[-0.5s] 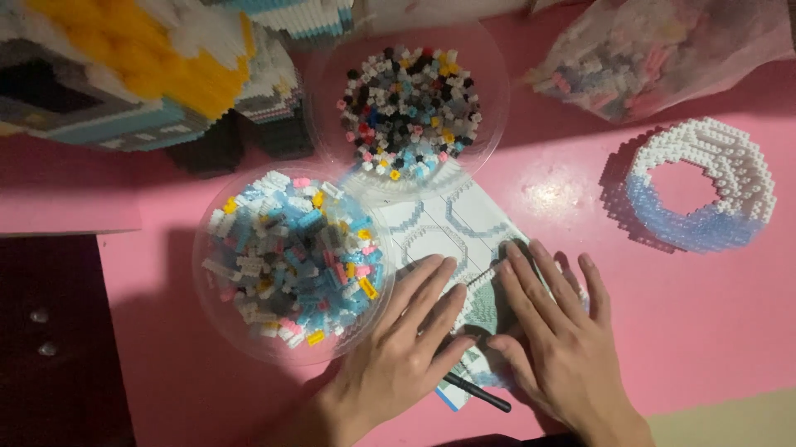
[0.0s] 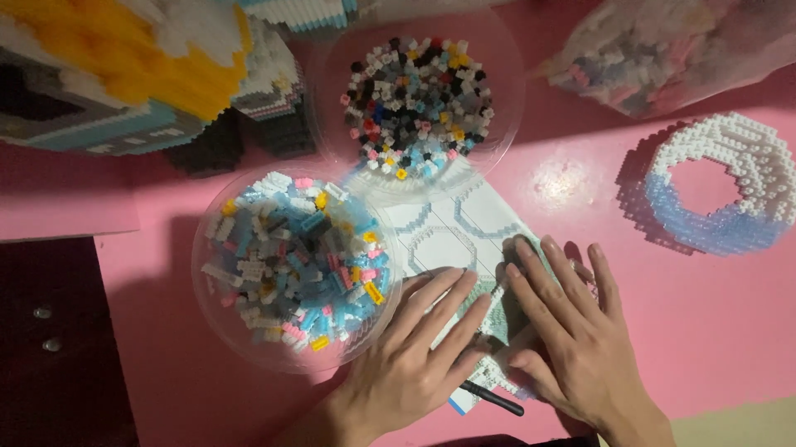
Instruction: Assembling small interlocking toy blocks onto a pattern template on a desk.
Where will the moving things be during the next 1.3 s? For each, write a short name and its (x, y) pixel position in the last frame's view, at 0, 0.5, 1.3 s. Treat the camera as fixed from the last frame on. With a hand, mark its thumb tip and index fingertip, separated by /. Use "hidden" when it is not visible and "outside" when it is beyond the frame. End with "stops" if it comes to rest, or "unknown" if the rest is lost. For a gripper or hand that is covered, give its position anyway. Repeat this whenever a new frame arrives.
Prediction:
left hand: (486, 345)/(485, 298) (495, 349)/(494, 305) (473, 354)/(475, 345)
right hand: (507, 359)/(508, 269) (526, 348)/(518, 270) (341, 278)/(337, 260)

